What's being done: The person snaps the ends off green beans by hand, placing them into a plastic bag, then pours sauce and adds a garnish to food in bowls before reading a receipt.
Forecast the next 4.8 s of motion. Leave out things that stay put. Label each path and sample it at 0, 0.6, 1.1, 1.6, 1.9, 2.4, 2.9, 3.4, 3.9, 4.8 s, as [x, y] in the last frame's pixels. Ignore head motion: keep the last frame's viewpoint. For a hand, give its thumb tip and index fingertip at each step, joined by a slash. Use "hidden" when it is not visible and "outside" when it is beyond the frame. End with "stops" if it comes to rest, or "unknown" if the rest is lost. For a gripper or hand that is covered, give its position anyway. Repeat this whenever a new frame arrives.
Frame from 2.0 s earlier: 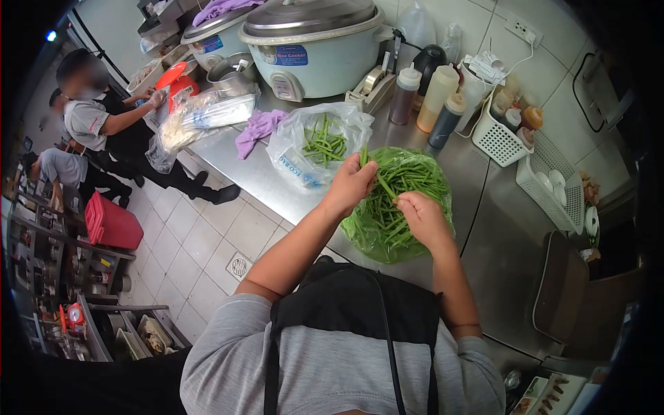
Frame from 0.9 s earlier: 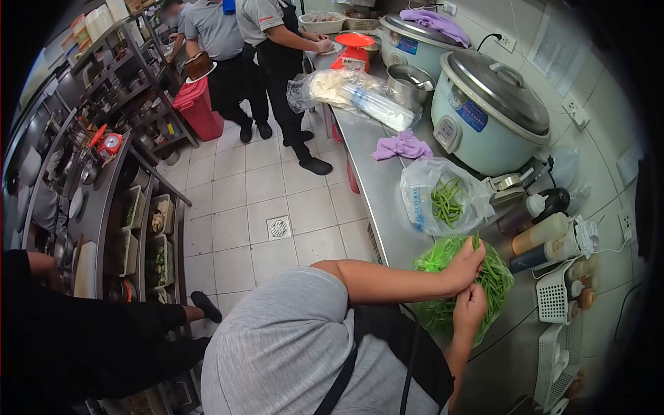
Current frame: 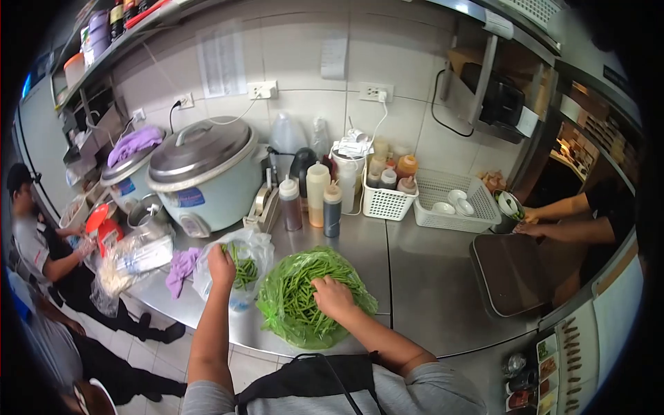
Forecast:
white plate: [102, 394] [102, 394] [102, 394] [102, 394] [102, 394] [102, 394] [102, 394] [102, 394] [102, 394] [477, 367]
green bean: hidden hidden [314, 283] [310, 272] [298, 264] [296, 271] [262, 259] [239, 259] hidden hidden
left hand: [226, 252]/[223, 246] [291, 276]/[292, 263] [308, 287]/[308, 282] [302, 269]/[307, 271] [299, 263]/[303, 261] [291, 266]/[294, 264] [263, 265]/[266, 259] [236, 252]/[239, 246] [256, 230]/[259, 236] [300, 207]/[274, 202]
right hand: [315, 294]/[316, 284] [313, 286]/[315, 285] [325, 284]/[327, 285] [324, 279]/[323, 275] [313, 285]/[308, 282] [312, 282]/[310, 291] [301, 276]/[306, 275] [337, 303]/[341, 299] [403, 383]/[405, 383] [478, 393]/[487, 390]

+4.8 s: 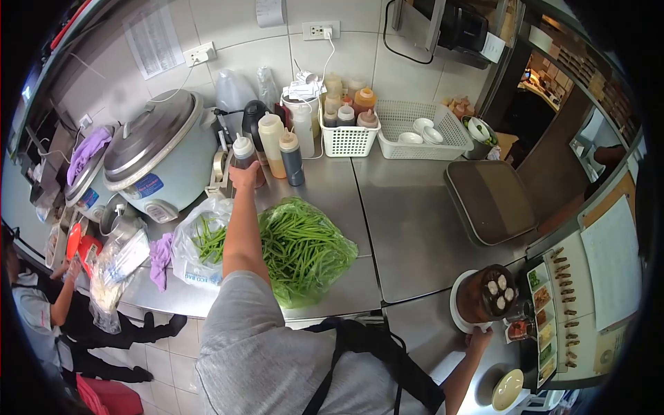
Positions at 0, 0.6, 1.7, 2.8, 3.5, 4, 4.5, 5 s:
squeeze bottle of dark red sauce: [248, 163] [257, 150] [485, 238] [467, 247] [468, 255] [419, 204] [352, 172] [384, 181]
bamboo steamer of dumplings: [495, 292] [495, 290] [500, 294] [540, 308] [498, 356] [502, 325] [477, 370] [477, 370]
left hand: [258, 163]/[231, 164] [268, 151]/[256, 139] [487, 255]/[505, 249] [466, 262]/[486, 249] [467, 272]/[487, 260] [430, 211]/[429, 184] [364, 170]/[347, 151] [392, 189]/[376, 170]
right hand: [477, 326]/[485, 322] [475, 328]/[487, 326] [477, 330]/[486, 329] [540, 332]/[538, 328] [495, 378]/[496, 375] [509, 349]/[515, 338] [486, 389]/[491, 384] [539, 308]/[536, 309]

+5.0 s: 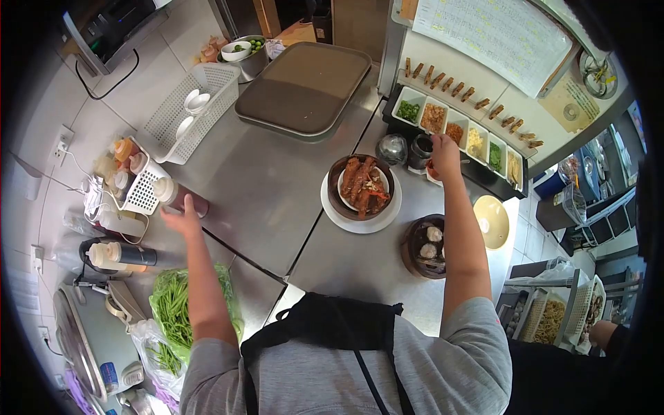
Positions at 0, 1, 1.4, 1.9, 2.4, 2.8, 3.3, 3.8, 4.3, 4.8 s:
metal condiment spoon: [427, 141] [437, 152] [393, 171] [444, 145] [443, 151] hidden hidden hidden hidden hidden
metal condiment spoon: hidden hidden hidden hidden hidden [464, 168] [437, 169] [395, 174] [466, 160] hidden
left hand: [189, 197]/[167, 199] [336, 200]/[336, 182] [336, 200]/[336, 185] [336, 200]/[331, 184] stops
right hand: [435, 136]/[435, 138] [460, 150]/[453, 149] [417, 169]/[411, 171] [468, 144]/[460, 144] [454, 157]/[462, 162] [484, 171]/[479, 180] [464, 173]/[460, 186] [417, 181]/[421, 185] [488, 171]/[478, 181] [463, 232]/[468, 227]

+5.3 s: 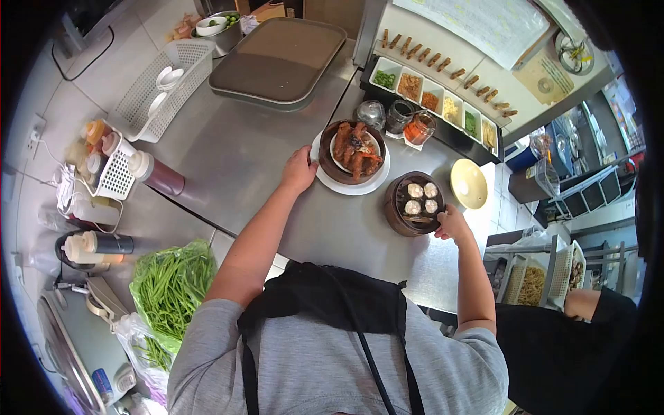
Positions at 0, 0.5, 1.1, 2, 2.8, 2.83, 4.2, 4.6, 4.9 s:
bamboo steamer of dumplings: [415, 203] [381, 163] [355, 136] [339, 136] [238, 116] stops
bamboo steamer with bowl of chicken feet: [352, 151] [352, 151] [352, 151] [332, 162] [252, 141] [251, 141] [245, 139] stops
white plate: [351, 161] [342, 161] [350, 165] [335, 164] [251, 140] stops
left hand: [315, 164]/[308, 148] [313, 164]/[312, 143] [310, 163]/[314, 143] [302, 162]/[299, 144] [223, 156]/[218, 151] [223, 156]/[218, 152] [252, 235]/[250, 227] [273, 332]/[276, 325] [253, 363]/[246, 359]
right hand: [441, 216]/[439, 211] [416, 171]/[414, 165] [388, 140]/[386, 141] [364, 175]/[363, 176] [455, 80]/[460, 76] [457, 79]/[462, 74] [329, 190]/[328, 187] [331, 187]/[329, 182] [339, 209]/[339, 202]

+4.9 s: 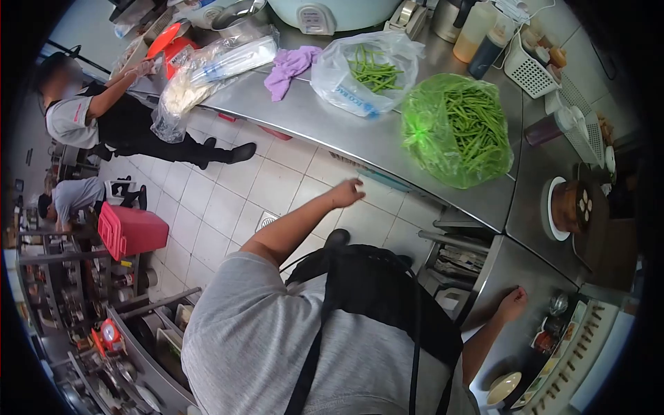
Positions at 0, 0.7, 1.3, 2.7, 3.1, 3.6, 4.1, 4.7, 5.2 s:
squeeze bottle of dark red sauce: [550, 127] [550, 127] [550, 127] [552, 129] [521, 80] [514, 76] stops
wooden clothespin: hidden hidden [344, 199] [560, 248] [559, 250] [559, 248] stops
bunch of wooden clothespins: [348, 161] [338, 181] [327, 192] hidden hidden hidden hidden hidden hidden
left hand: [364, 196]/[361, 186] [349, 177]/[347, 178] [340, 183]/[334, 186] [572, 138]/[567, 111] [543, 85]/[532, 63] unknown
right hand: [519, 291]/[521, 289] [392, 256]/[393, 253] [341, 210]/[340, 217] [572, 259]/[567, 261] [568, 259]/[565, 259] [567, 260]/[566, 260] [568, 261]/[565, 260] [557, 258]/[556, 256] [536, 219]/[532, 214]

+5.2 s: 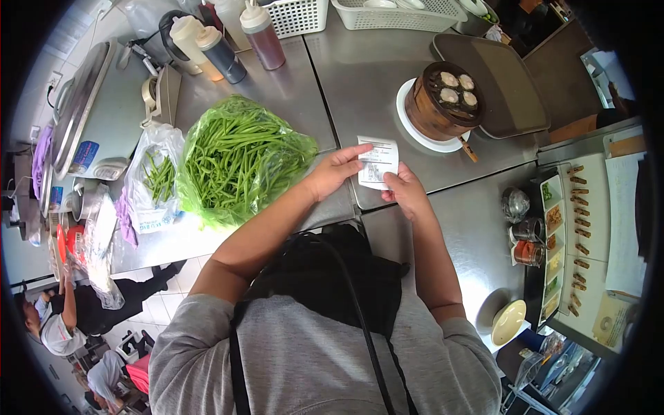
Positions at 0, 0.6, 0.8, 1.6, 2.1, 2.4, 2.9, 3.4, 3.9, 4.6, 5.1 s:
paper receipt: [378, 163] [384, 160] [384, 159] [384, 161] [385, 161] [385, 160] [386, 161] [387, 161] [387, 162] [401, 73] hidden
left hand: [364, 164]/[374, 150] [374, 182]/[377, 155] [374, 182]/[376, 155] [374, 184]/[375, 155] [375, 184]/[375, 151] [375, 184]/[376, 151] [374, 184]/[375, 152] [374, 185]/[375, 150] [375, 185]/[370, 142] [378, 69]/[389, 69] unknown
right hand: [384, 173]/[381, 166] [396, 176]/[395, 166] [389, 177]/[383, 173] [409, 180]/[400, 177] [398, 178]/[390, 175] [410, 174]/[405, 170] [428, 178]/[422, 170] [468, 198]/[469, 188] [505, 190]/[521, 189] [478, 175]/[492, 171] [480, 177]/[495, 171]

